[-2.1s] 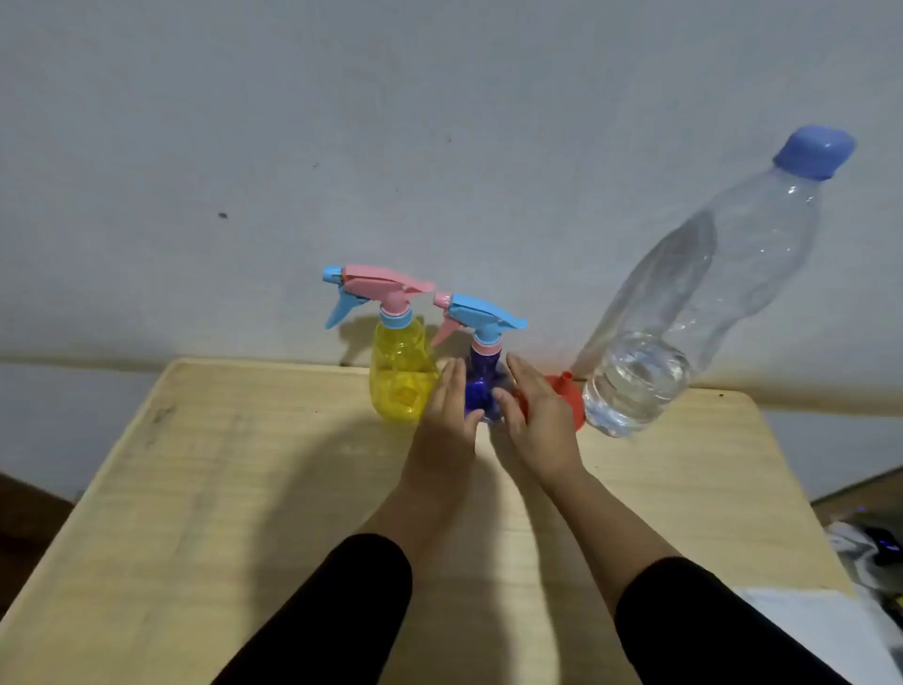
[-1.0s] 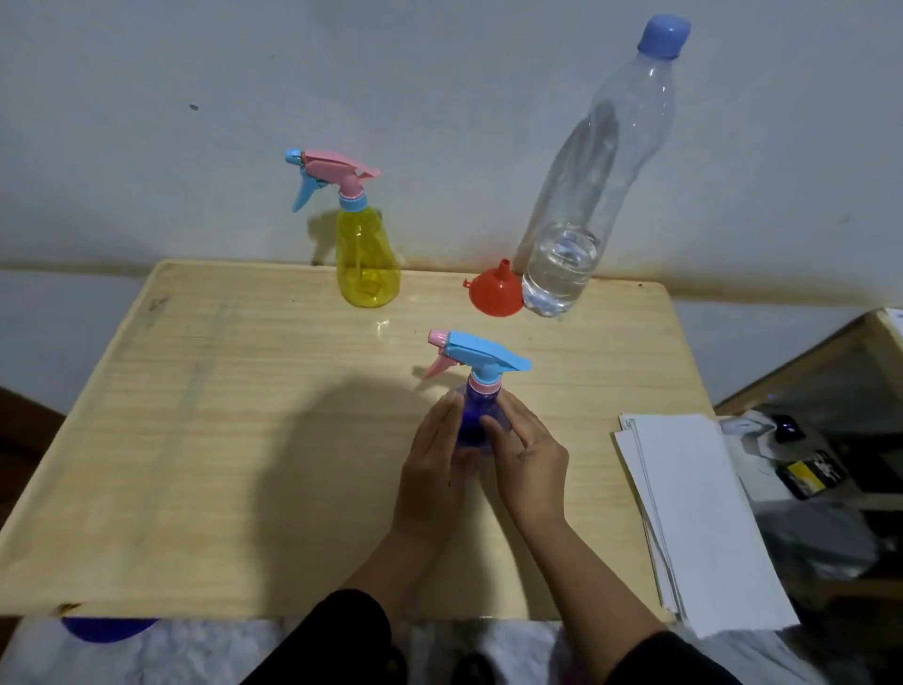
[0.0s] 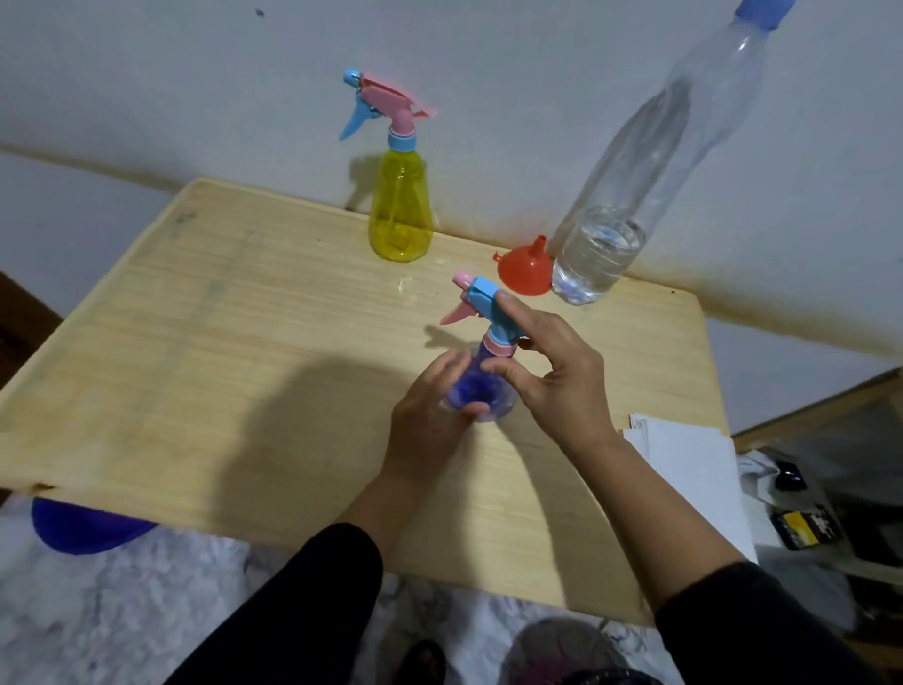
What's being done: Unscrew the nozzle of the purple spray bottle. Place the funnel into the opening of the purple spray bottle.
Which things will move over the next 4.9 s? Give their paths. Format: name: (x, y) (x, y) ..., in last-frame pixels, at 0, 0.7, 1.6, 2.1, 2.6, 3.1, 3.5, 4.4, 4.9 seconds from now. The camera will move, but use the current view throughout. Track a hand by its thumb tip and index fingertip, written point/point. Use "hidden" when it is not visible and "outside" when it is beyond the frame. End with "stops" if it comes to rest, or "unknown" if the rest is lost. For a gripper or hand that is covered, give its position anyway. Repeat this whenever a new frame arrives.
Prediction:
purple spray bottle: (483, 386) (478, 384) (479, 381) (482, 382) (489, 379) (500, 374) (505, 372) (513, 352) (506, 358)
blue spray nozzle with pink trigger: (491, 306) (492, 303) (491, 302) (489, 304) (549, 202) (617, 275) (566, 346) (555, 354) (555, 354)
red funnel: (526, 268) (526, 268) (526, 268) (526, 268) (526, 268) (526, 268) (526, 268) (508, 267) (501, 261)
left hand: (487, 395)/(463, 360) (487, 399)/(466, 356) (485, 395)/(463, 355) (484, 397)/(464, 355) (484, 397)/(464, 353) (486, 395)/(463, 351) (484, 397)/(465, 352) (484, 392)/(469, 341) (481, 393)/(466, 352)
right hand: (487, 358)/(504, 289) (487, 344)/(499, 288) (497, 342)/(502, 288) (497, 344)/(496, 289) (533, 254)/(563, 174) (591, 311)/(619, 254) (553, 368)/(569, 329) (510, 264)/(537, 217) (503, 266)/(505, 246)

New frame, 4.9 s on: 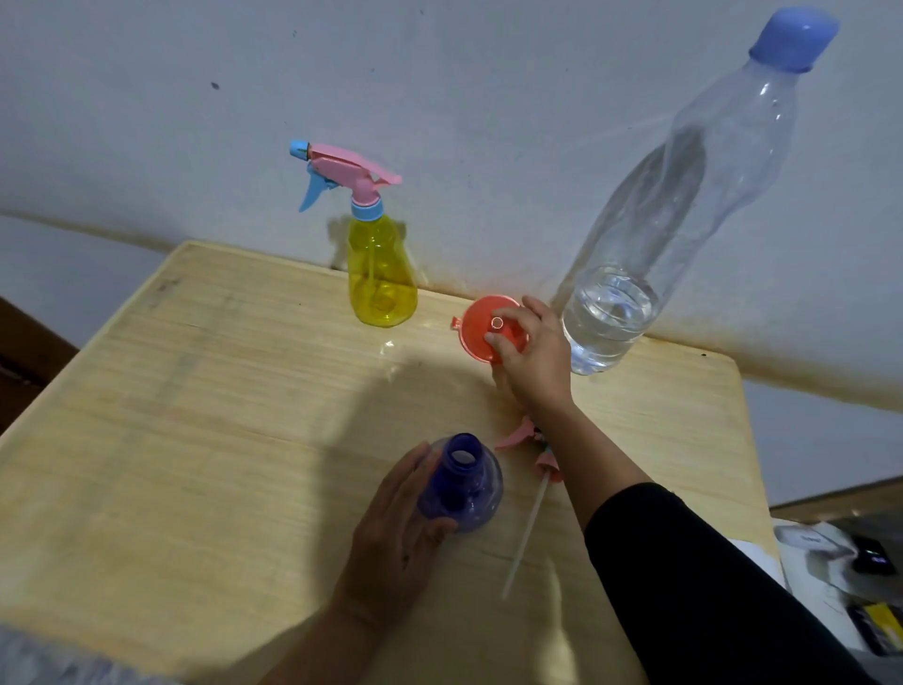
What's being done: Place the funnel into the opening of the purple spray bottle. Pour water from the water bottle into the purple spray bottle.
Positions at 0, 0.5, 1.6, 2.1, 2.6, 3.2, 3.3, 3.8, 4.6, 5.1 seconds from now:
purple spray bottle: (461, 484) (463, 472) (474, 464) (476, 465) (474, 467) (469, 476) stops
red funnel: (491, 326) (520, 350) (462, 414) (452, 419) (453, 435) (464, 438) stops
clear plastic water bottle: (677, 226) (677, 226) (677, 226) (677, 226) (677, 226) (677, 226) (677, 226) (677, 226) (720, 230) outside
blue bottle cap: (793, 40) (793, 40) (793, 40) (793, 40) (793, 40) (793, 40) (793, 40) (793, 40) (812, 40) outside
left hand: (448, 505)/(434, 450) (448, 512)/(432, 451) (442, 513)/(434, 448) (442, 515)/(434, 447) (445, 522)/(421, 437) (361, 342)/(361, 282) (382, 285)/(382, 223) outside (739, 178)/(737, 44) outside
right hand: (491, 335)/(493, 311) (499, 364)/(523, 313) (458, 457)/(453, 395) (452, 478)/(436, 438) (448, 493)/(437, 441) (537, 375)/(587, 328) (563, 337)/(621, 290) outside (790, 67)/(813, 9) outside

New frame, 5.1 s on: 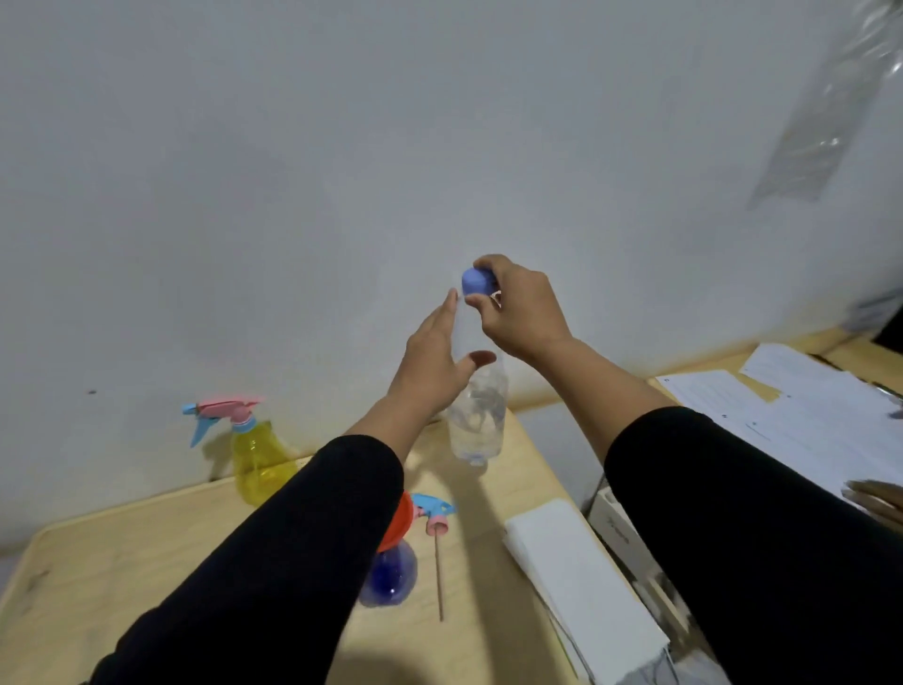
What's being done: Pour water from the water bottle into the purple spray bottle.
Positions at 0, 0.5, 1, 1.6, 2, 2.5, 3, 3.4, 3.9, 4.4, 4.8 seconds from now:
clear plastic water bottle: (477, 388) (487, 529) (495, 525) (494, 524) (492, 523) (493, 522) (501, 523) (517, 508) (519, 501) (498, 512) (495, 569)
blue bottle cap: (478, 281) (514, 399) (520, 412) (519, 411) (513, 413) (514, 414) (586, 475) (571, 578) (575, 592) (581, 611) hidden
left hand: (493, 350)/(448, 287) (520, 477)/(481, 393) (521, 488)/(485, 405) (520, 488)/(486, 408) (517, 488)/(481, 408) (518, 488)/(481, 409) (515, 494)/(478, 411) (508, 488)/(471, 421) (502, 486)/(468, 423) (400, 537)/(386, 513) (389, 584)/(343, 549)
right hand: (471, 294)/(476, 265) (503, 408)/(515, 373) (492, 410)/(514, 383) (502, 410)/(518, 351) (500, 414)/(508, 362) (504, 418)/(509, 378) (568, 473)/(577, 448) (560, 580)/(564, 553) (487, 518)/(544, 418) (455, 509)/(507, 408) (446, 560)/(462, 435)

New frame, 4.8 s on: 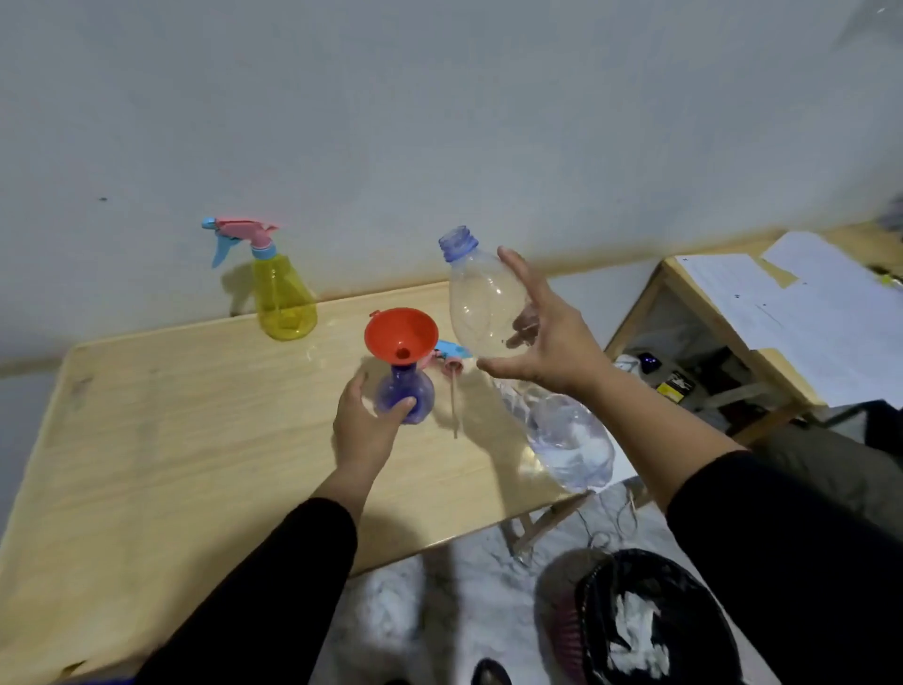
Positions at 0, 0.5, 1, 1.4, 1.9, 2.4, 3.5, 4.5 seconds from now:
clear plastic water bottle: (525, 364) (537, 411) (544, 405) (547, 402) (547, 398) (548, 396) (544, 395) (539, 319)
left hand: (412, 399)/(368, 371) (410, 398)/(394, 374) stops
right hand: (477, 361)/(501, 245) (481, 412)/(466, 299) (495, 409)/(469, 307) (497, 410)/(469, 307) (504, 410)/(469, 308) (507, 408)/(469, 305) (494, 398)/(470, 292) (506, 309)/(609, 237)

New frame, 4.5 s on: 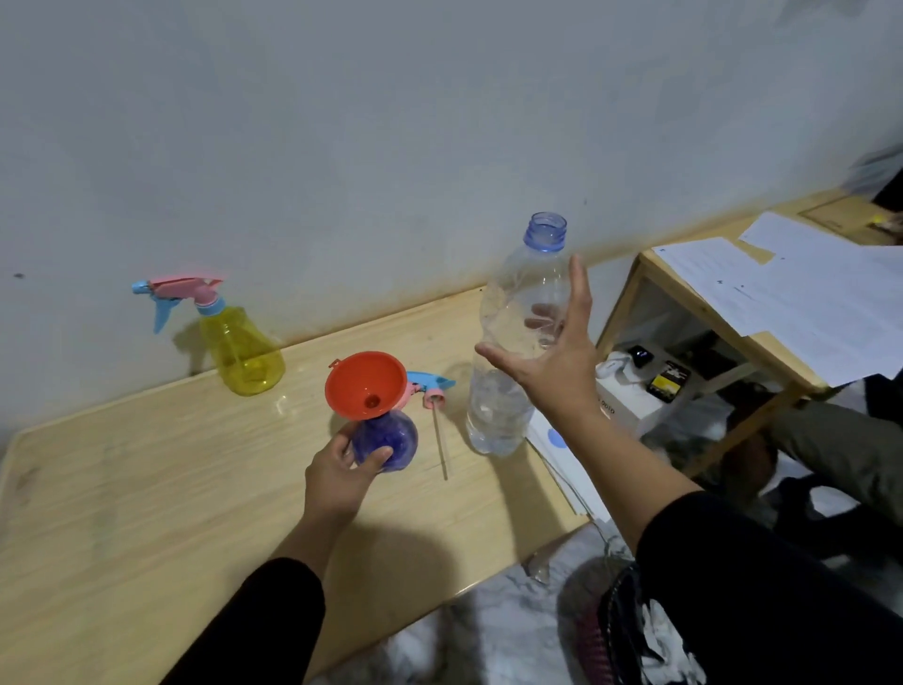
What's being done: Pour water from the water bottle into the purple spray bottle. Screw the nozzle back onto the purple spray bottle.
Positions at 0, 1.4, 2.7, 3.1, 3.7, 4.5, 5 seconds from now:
purple spray bottle: (382, 441) (379, 439) (367, 451) (369, 449) (360, 450) (361, 452) (358, 457)
blue spray nozzle with pink trigger: (427, 384) (427, 384) (427, 384) (413, 380) (378, 278) (352, 275) (336, 390)
red funnel: (365, 386) (366, 373) (328, 397) (316, 399) stops
left hand: (391, 448)/(367, 421) (388, 450)/(369, 416) (375, 468)/(351, 433) stops
right hand: (477, 344)/(577, 253) (376, 404)/(373, 389) (347, 382)/(348, 347) (417, 382)/(423, 365) (390, 308)/(410, 263) (351, 303)/(378, 254) (339, 417)/(351, 350)

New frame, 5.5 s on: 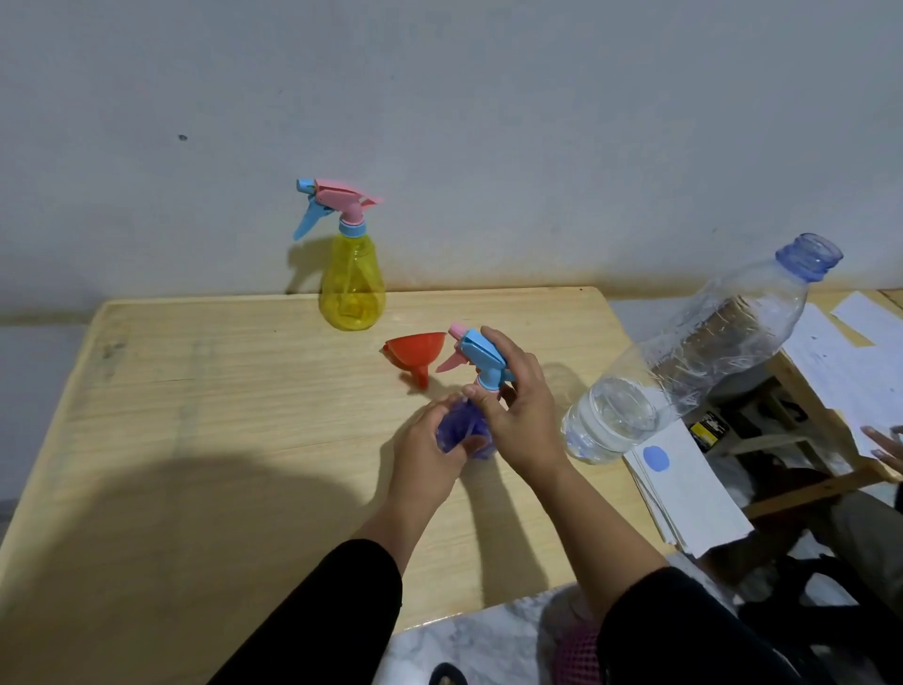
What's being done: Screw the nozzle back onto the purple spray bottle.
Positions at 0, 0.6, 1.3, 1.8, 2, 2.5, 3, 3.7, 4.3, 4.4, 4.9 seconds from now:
purple spray bottle: (464, 428) (471, 426) (474, 428) (475, 427) (475, 428) (475, 429) (475, 427) (488, 429) (473, 497) (473, 505) (485, 499)
blue spray nozzle with pink trigger: (481, 357) (485, 348) (491, 365) (490, 367) (491, 366) (492, 367) (495, 367) (490, 338) (418, 391) (414, 404) (427, 403)
left hand: (484, 433)/(464, 390) (480, 440)/(458, 396) (488, 438)/(461, 394) (489, 438)/(459, 395) (488, 438)/(462, 395) (486, 438)/(461, 397) (487, 437)/(464, 395) (473, 418)/(460, 388) (307, 502)/(254, 469) stops
right hand: (470, 385)/(484, 326) (481, 390)/(450, 340) (485, 396)/(457, 325) (481, 395)/(455, 330) (471, 406)/(453, 329) (472, 397)/(454, 330) (481, 394)/(456, 330) (471, 368)/(461, 305) (402, 384)/(382, 363) (401, 398)/(381, 380) (412, 387)/(394, 388)

